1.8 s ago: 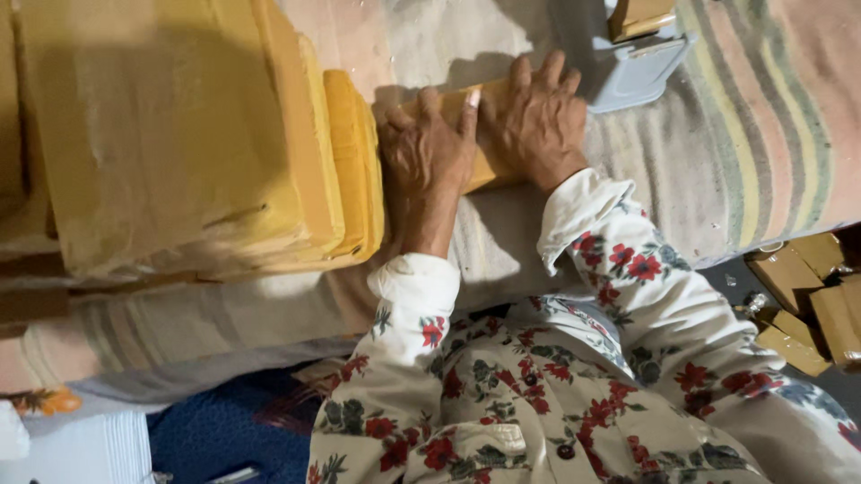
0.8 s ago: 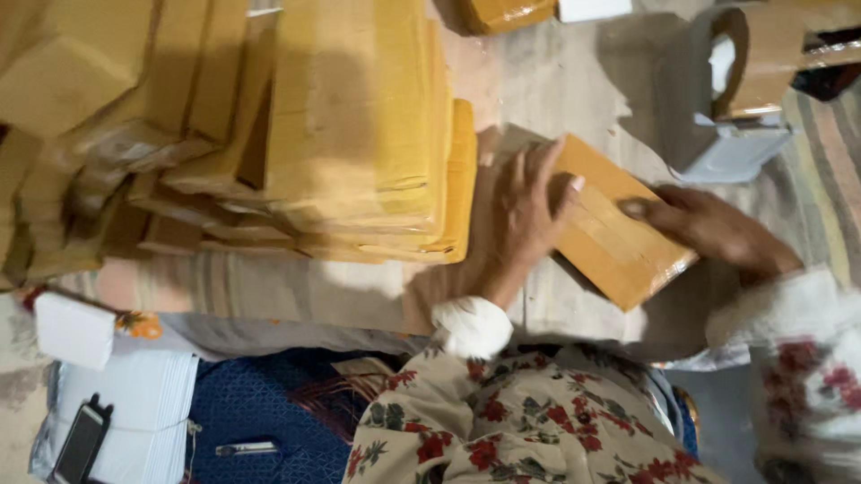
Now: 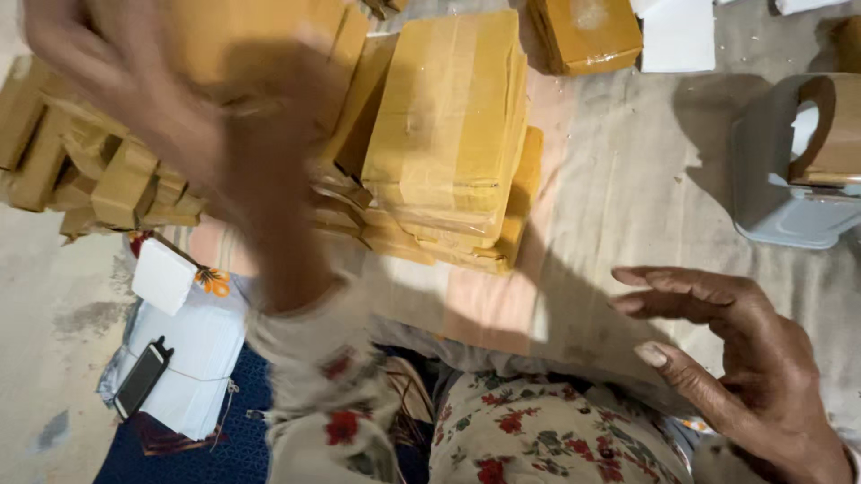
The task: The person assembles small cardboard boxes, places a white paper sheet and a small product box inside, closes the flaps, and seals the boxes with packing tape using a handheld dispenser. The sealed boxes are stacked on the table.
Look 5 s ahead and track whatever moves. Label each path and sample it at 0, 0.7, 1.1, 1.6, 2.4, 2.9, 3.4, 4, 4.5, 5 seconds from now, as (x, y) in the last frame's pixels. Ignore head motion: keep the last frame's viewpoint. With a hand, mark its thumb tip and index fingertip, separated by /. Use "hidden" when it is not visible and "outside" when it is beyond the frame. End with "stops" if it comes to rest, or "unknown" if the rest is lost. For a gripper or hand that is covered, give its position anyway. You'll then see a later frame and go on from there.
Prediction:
small brown cardboard box with end flap: hidden outside outside outside (644, 185) (631, 189) (677, 142) (658, 186) (687, 239) (693, 281)
black smartwatch product box: hidden outside outside outside outside outside (733, 259) (723, 211) stops
left hand: (261, 50)/outside (693, 186)/(691, 177) (640, 164)/(634, 168) (630, 163)/(623, 164) (637, 226)/(627, 229) (665, 248)/(702, 141) (742, 159)/(591, 86) (683, 175)/(586, 128) (644, 265)/(661, 235) (657, 279)/(665, 250)
right hand: (650, 341)/(659, 280) outside outside outside outside outside (831, 301)/(837, 281) (706, 280)/(692, 251) (718, 271)/(688, 252) (707, 288)/(694, 272)

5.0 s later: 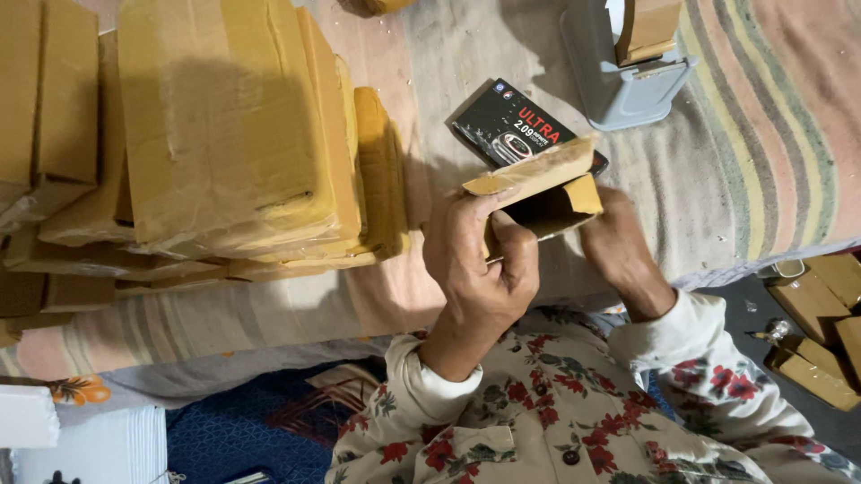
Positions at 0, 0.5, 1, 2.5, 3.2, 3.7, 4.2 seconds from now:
small brown cardboard box with end flap: (531, 204) (534, 196) (545, 186) (512, 174) (527, 142) stops
black smartwatch product box: (525, 134) (525, 134) (525, 134) (666, 115) (527, 145) (520, 128) (522, 131)
left hand: (504, 213)/(495, 185) (531, 215)/(525, 165) (497, 193)/(499, 163) (469, 182)/(496, 139) (451, 131)/(470, 101) (490, 120)/(468, 103) (480, 134)/(450, 106)
right hand: (569, 195)/(557, 184) (589, 180)/(589, 140) (624, 136)/(585, 138) (663, 144)/(684, 109) (559, 171)/(643, 92) (555, 145)/(562, 111) (553, 151)/(564, 120)

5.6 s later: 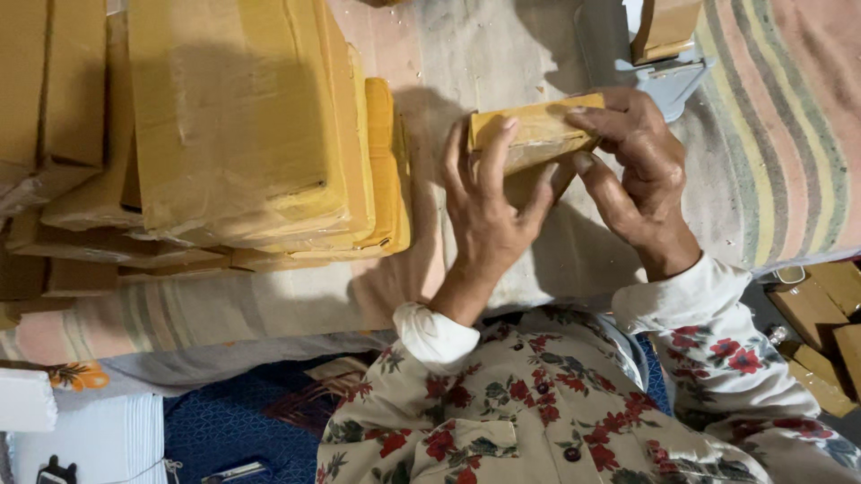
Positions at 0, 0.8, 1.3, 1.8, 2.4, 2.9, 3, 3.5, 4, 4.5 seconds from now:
small brown cardboard box with end flap: (535, 145) (487, 113) (491, 105) (507, 91) (508, 93) (506, 86) stops
roll of brown packing tape: (665, 21) (665, 21) (665, 21) (665, 21) (665, 21) outside outside outside outside outside
strip of brown packing tape: hidden hidden hidden hidden hidden hidden hidden (668, 19) (659, 67) (661, 77)
left hand: (557, 173)/(503, 124) (549, 149)/(557, 38) (518, 144)/(458, 104) (530, 139)/(486, 105) (548, 91)/(529, 75) outside/(613, 6) outside/(612, 6) outside/(638, 5) (657, 20)/(652, 3) (649, 33)/(623, 31)
right hand: (587, 153)/(577, 122) (661, 158)/(646, 148) (549, 104)/(567, 64) (579, 93)/(587, 61) (712, 47)/(710, 33) (654, 41)/(661, 27) (661, 31)/(667, 28) (702, 43)/(710, 40) (674, 100)/(683, 98) (666, 134)/(670, 116)

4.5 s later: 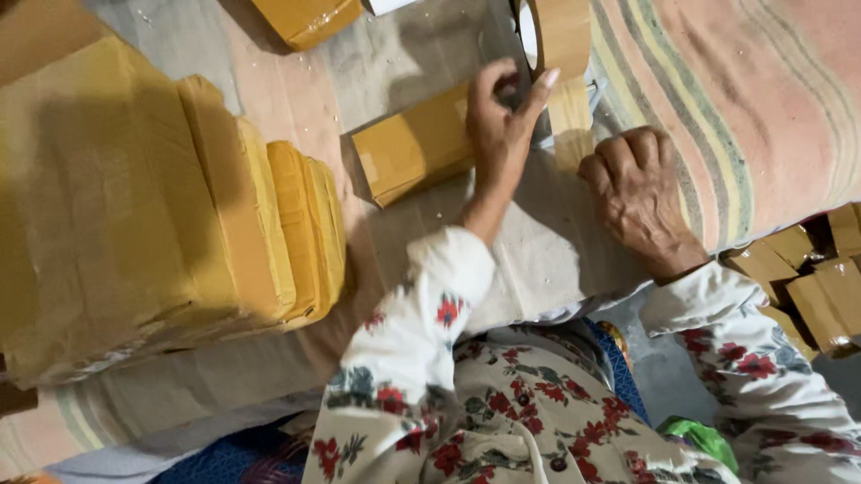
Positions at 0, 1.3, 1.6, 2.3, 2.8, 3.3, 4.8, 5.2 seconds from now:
small brown cardboard box with end flap: (428, 142) (428, 142) (428, 142) (441, 145) (435, 187) (444, 217) (447, 240) (444, 244)
strip of brown packing tape: (572, 128) (563, 128) (558, 159) (465, 307) (374, 202) (411, 189) (441, 159) (445, 167)
left hand: (552, 86)/(529, 83) (568, 161)/(572, 162) (566, 179)/(569, 177) (469, 335)/(475, 321) (393, 225)/(395, 226) (425, 210)/(421, 221) (441, 149)/(436, 174) (447, 154)/(443, 177)
right hand: (587, 182)/(587, 165) (567, 119)/(574, 149) (559, 139)/(565, 160) (366, 204)/(358, 134) (461, 167)/(457, 139) (468, 130)/(467, 106) (482, 130)/(481, 119) (487, 132)/(485, 120)

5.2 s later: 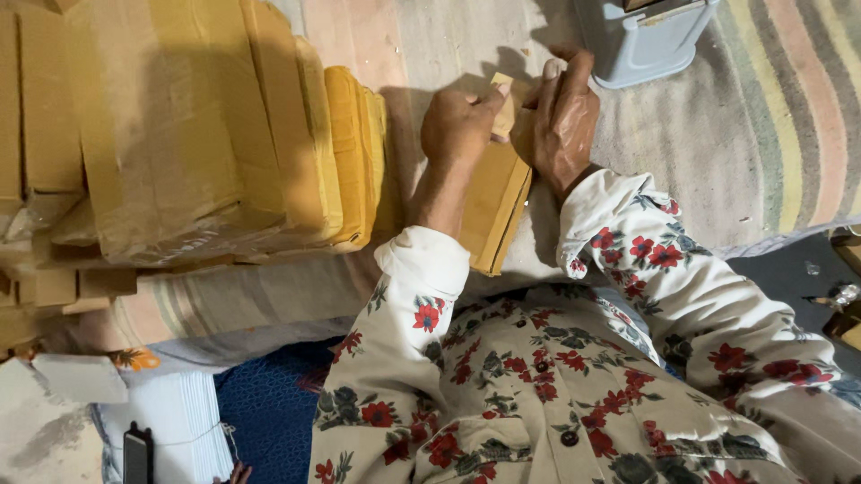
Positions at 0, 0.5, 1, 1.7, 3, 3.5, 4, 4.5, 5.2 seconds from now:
small brown cardboard box with end flap: (490, 191) (488, 191) (491, 200) (492, 206) (482, 217) (484, 226) (492, 231) (495, 236) (488, 241)
strip of brown packing tape: (502, 105) (500, 111) (505, 123) (490, 135) (487, 153) (485, 161) (494, 167) (495, 167) hidden
left hand: (506, 89)/(498, 116) (504, 96)/(497, 125) (495, 105)/(484, 124) (490, 143)/(490, 144) (461, 115)/(453, 140) (487, 132)/(465, 154) (487, 139)/(463, 142) (493, 138)/(473, 138) (495, 218)/(449, 144)
right hand: (555, 63)/(556, 49) (552, 70)/(548, 63) (524, 87)/(506, 95) (501, 96)/(502, 101) (497, 179)/(496, 170) (510, 203)/(493, 185) (497, 203)/(488, 193) (497, 208)/(493, 196) (498, 179)/(510, 158)

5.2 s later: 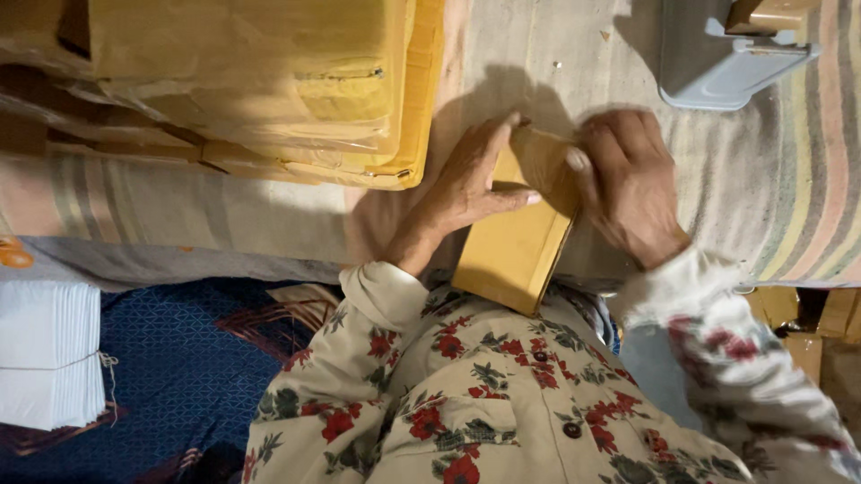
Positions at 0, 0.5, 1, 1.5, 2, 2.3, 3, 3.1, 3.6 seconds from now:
small brown cardboard box with end flap: (519, 222) (529, 228) (545, 230) (606, 127) (576, 62) stops
left hand: (534, 200)/(520, 107) (538, 278)/(487, 163) (622, 200)/(595, 141) (549, 36)/(530, 35) outside/(515, 7) (561, 9)/(523, 10) (558, 5)/(541, 7) (561, 13)/(537, 10) (564, 21)/(545, 13)
right hand: (563, 159)/(579, 143) (500, 231)/(525, 153) (549, 304)/(561, 290) (675, 113)/(713, 83) (610, 10)/(645, 16) (595, 15)/(637, 9) (575, 22)/(613, 16) stops

